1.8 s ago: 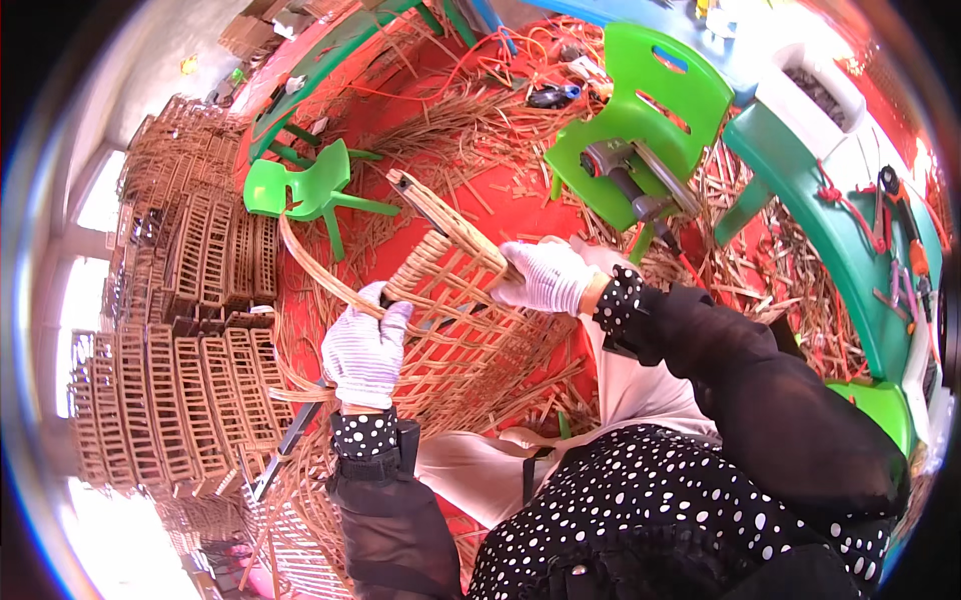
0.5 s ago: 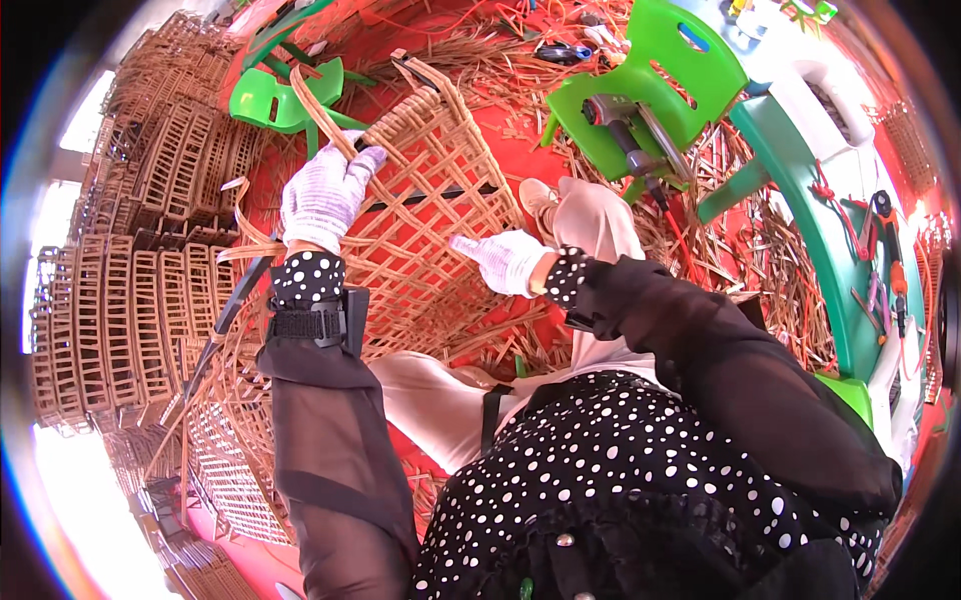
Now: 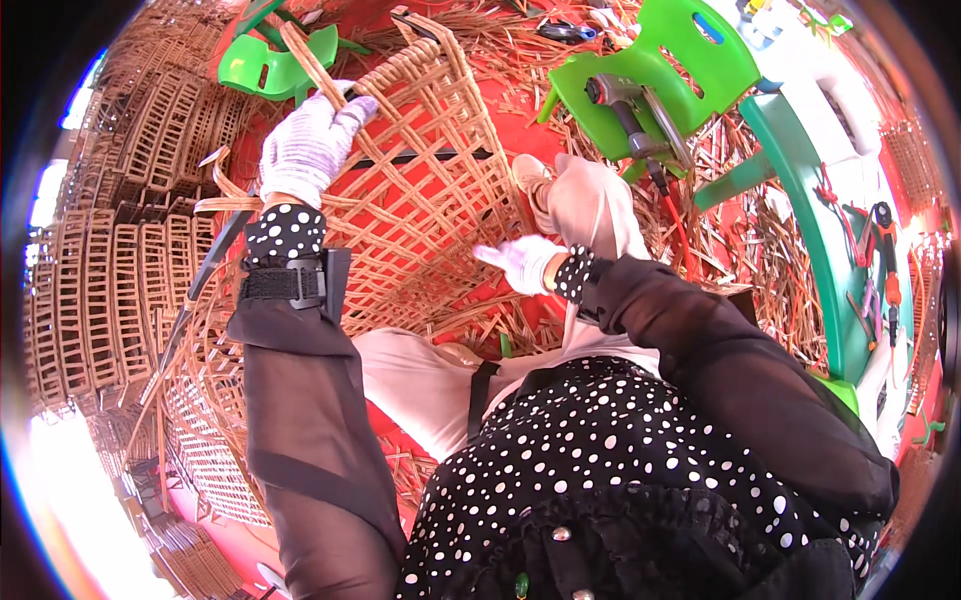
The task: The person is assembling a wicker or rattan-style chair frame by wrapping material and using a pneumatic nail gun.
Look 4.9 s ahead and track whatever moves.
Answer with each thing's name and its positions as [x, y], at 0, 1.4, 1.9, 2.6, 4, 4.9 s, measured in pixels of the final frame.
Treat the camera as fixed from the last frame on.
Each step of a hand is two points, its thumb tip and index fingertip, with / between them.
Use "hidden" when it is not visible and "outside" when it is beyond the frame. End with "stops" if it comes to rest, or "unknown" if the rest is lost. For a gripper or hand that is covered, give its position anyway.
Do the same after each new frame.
wicker chair frame: [402, 210] [385, 214] [387, 218] [394, 195] [319, 385] [317, 364]
tan wicker wrapping strip: [312, 67] [283, 67] [294, 72] [313, 86] [168, 237] [355, 145]
left hand: [369, 102]/[347, 90] [324, 83]/[318, 74] [328, 94]/[319, 81] [363, 112]/[342, 95] [475, 293]/[423, 277] [445, 299]/[441, 254]
right hand: [511, 271]/[476, 246] [508, 258]/[513, 255] [520, 279]/[501, 261] [510, 273]/[512, 268] [219, 246]/[274, 279] [355, 172]/[367, 136]

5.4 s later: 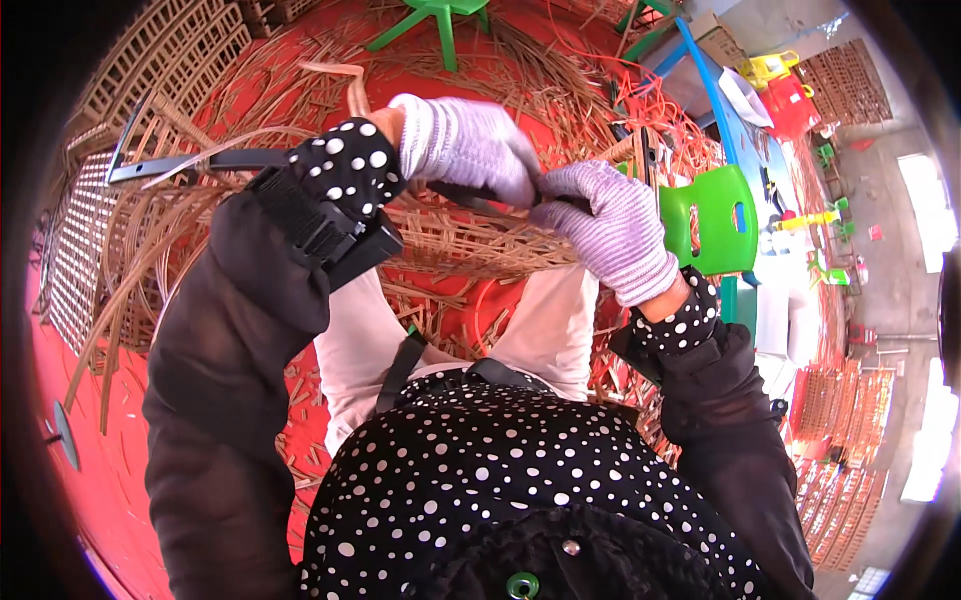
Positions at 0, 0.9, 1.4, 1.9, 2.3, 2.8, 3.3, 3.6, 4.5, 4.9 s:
wicker chair frame: [420, 232] [374, 211] [308, 223] [446, 223] [313, 200] [369, 199] [436, 237] [321, 207] [441, 259] [405, 227]
tan wicker wrapping strip: hidden hidden hidden [528, 151] [441, 182] [300, 253] [514, 148] [260, 206] [391, 113] [469, 78]
left hand: [507, 194]/[524, 177] [526, 250]/[516, 242] [541, 238]/[551, 214] [551, 128]/[547, 104] [539, 150]/[533, 121] [542, 269]/[526, 272] [533, 130]/[500, 118] [517, 175]/[505, 157] [492, 170]/[490, 202] [447, 101]/[416, 36]
right hand: [536, 215]/[542, 191] [540, 202]/[538, 174] [528, 218]/[533, 168] [518, 213]/[532, 187] [522, 216]/[532, 192] [527, 208]/[536, 185] [513, 232]/[521, 184] [511, 221]/[518, 193] [482, 231]/[514, 203] [479, 224]/[517, 206]

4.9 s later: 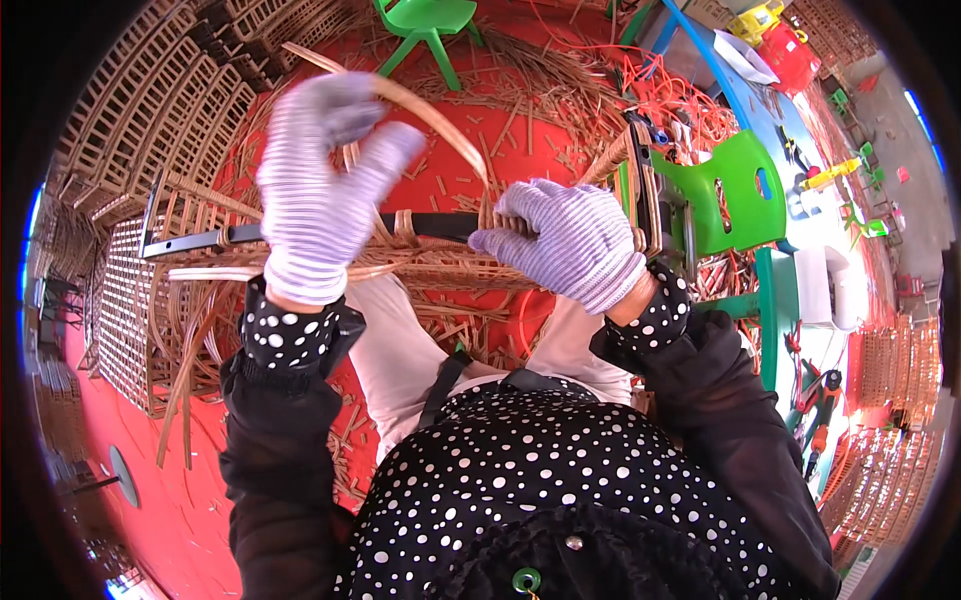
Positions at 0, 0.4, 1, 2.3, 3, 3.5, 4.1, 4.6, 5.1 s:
wicker chair frame: [413, 258] [436, 258] [452, 228] [503, 187] [437, 281] [459, 279] [451, 285] [369, 274] [471, 234]
gray pneumatic nail gun: hidden [675, 222] [675, 222] [672, 211] [775, 253] [683, 254] [661, 246] [748, 244] [698, 218]
tan wicker wrapping strip: [428, 115] [458, 121] [474, 105] [433, 99] [515, 135] [537, 126] [530, 129] [525, 133] [498, 370]
left hand: [413, 142]/[371, 90] [483, 224]/[488, 215] [471, 196]/[481, 192] [467, 174]/[450, 184] [520, 236]/[491, 240] [509, 237]/[517, 237] [522, 235]/[503, 243] [516, 229]/[490, 242] [468, 306]/[489, 286]
right hand: [479, 244]/[516, 219] [484, 240]/[518, 215] [518, 230]/[555, 208] [667, 228]/[683, 209] [753, 357]/[745, 322] [677, 382]/[674, 329] [664, 346]/[660, 288] [738, 340]/[734, 296] [686, 238]/[696, 229]

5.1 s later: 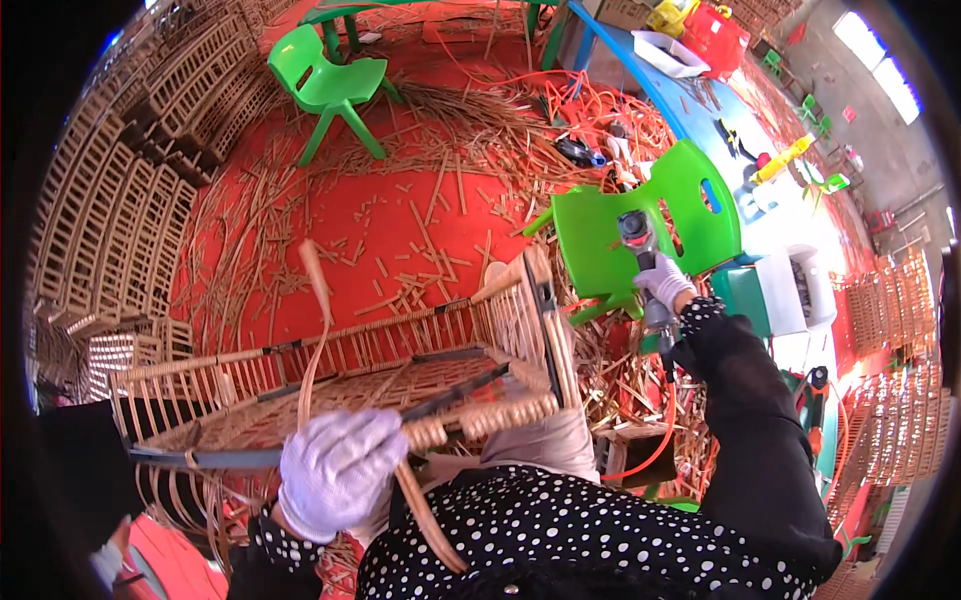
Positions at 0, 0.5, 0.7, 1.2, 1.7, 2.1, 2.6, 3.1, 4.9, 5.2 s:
wicker chair frame: [375, 393] [437, 363] [446, 355] [457, 378] [411, 410] [451, 404] [366, 440] [320, 457] [342, 437] [350, 437]
gray pneumatic nail gun: [644, 252] [612, 233] [619, 249] stops
pink-handled snips: [791, 448] [791, 448] [791, 448] [787, 444] [783, 441] [785, 450] [736, 353] [436, 461] [766, 364] [795, 399]
tan wicker wrapping strip: [426, 517] hidden hidden hidden hidden hidden [343, 329] [327, 326] [324, 334] [312, 328]
left hand: [390, 460]/[401, 445] [369, 446]/[374, 424] [367, 438]/[377, 421] [378, 447]/[393, 418] [368, 431]/[389, 418] [366, 432]/[385, 418] [379, 396]/[363, 400] [370, 395]/[378, 386] [356, 392]/[351, 403] [343, 388]/[345, 396]
right hand: [634, 279]/[644, 265] [606, 231]/[622, 220] [697, 278]/[730, 262] [789, 412]/[789, 422] [783, 431]/[781, 443] [775, 436]/[772, 450] [732, 354]/[745, 315] [510, 401]/[500, 345] [738, 364]/[756, 346] [788, 398]/[799, 401]

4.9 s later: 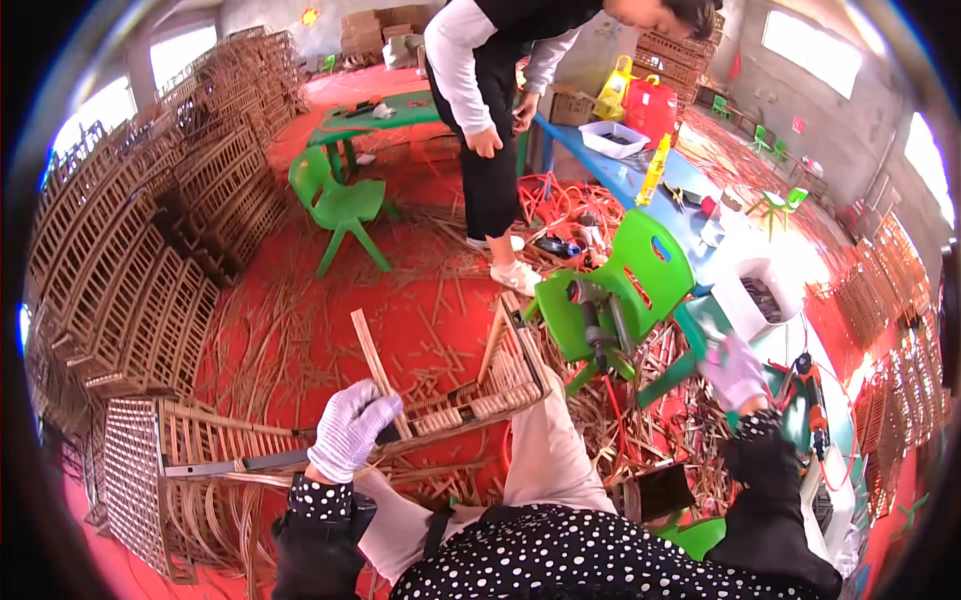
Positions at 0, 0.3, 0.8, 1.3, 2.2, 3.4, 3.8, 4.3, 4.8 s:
wicker chair frame: [383, 435] [389, 436] [429, 410] [430, 407] [332, 387] [363, 423] [357, 431] [357, 440] [351, 441]
pink-handled snips: [713, 345] [784, 390] [797, 408] stops
tan wicker wrapping strip: [372, 360] [363, 357] [465, 367] [569, 374] [621, 414] hidden hidden hidden hidden
left hand: [395, 402]/[390, 415] [384, 400]/[385, 411] [444, 459]/[442, 449] [450, 418]/[437, 393] [251, 593]/[170, 459] [327, 425]/[322, 428] [351, 426]/[340, 429] [372, 456]/[355, 447] [374, 454]/[356, 435]
right hand: [701, 362]/[714, 345] [780, 394]/[794, 393] [567, 435]/[558, 395] [558, 389]/[546, 377] [634, 377]/[628, 386] [756, 376]/[757, 372] [745, 362]/[740, 357] [536, 323]/[539, 318] [534, 318]/[539, 305]

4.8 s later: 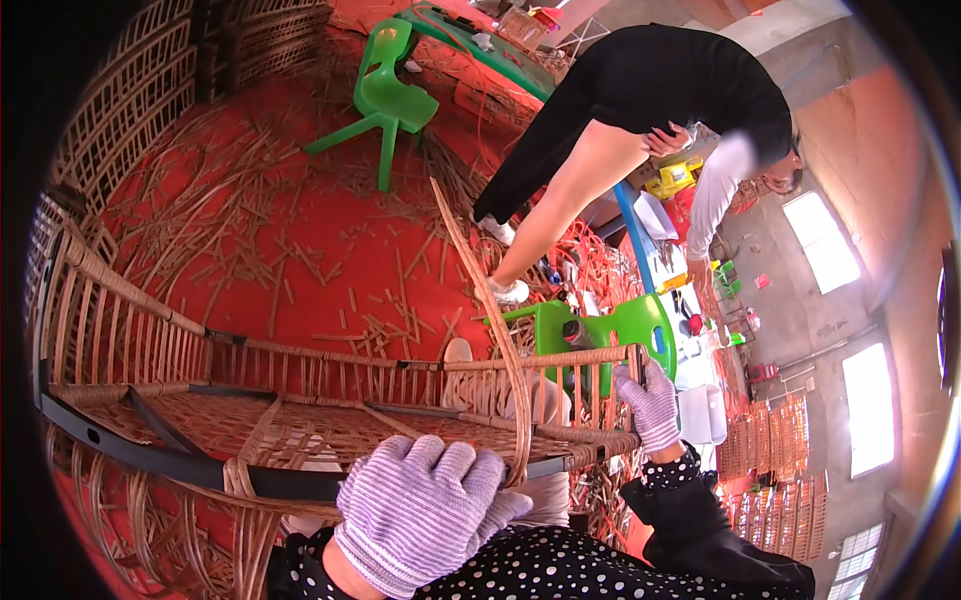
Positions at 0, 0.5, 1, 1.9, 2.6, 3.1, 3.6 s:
wicker chair frame: [345, 420] [346, 409] [400, 445] [403, 434] [451, 462] [436, 378] [458, 383]
left hand: [520, 506]/[484, 473] [510, 488]/[480, 465] [488, 506]/[462, 496] [453, 396]/[446, 377] [500, 439]/[512, 413] [525, 313]/[487, 285] [547, 321]/[512, 283]
right hand: [621, 375]/[623, 363] [616, 375]/[634, 344] [596, 402]/[629, 364] [585, 419]/[606, 397] [634, 403]/[618, 398] [626, 227]/[618, 243] [632, 217]/[627, 243]

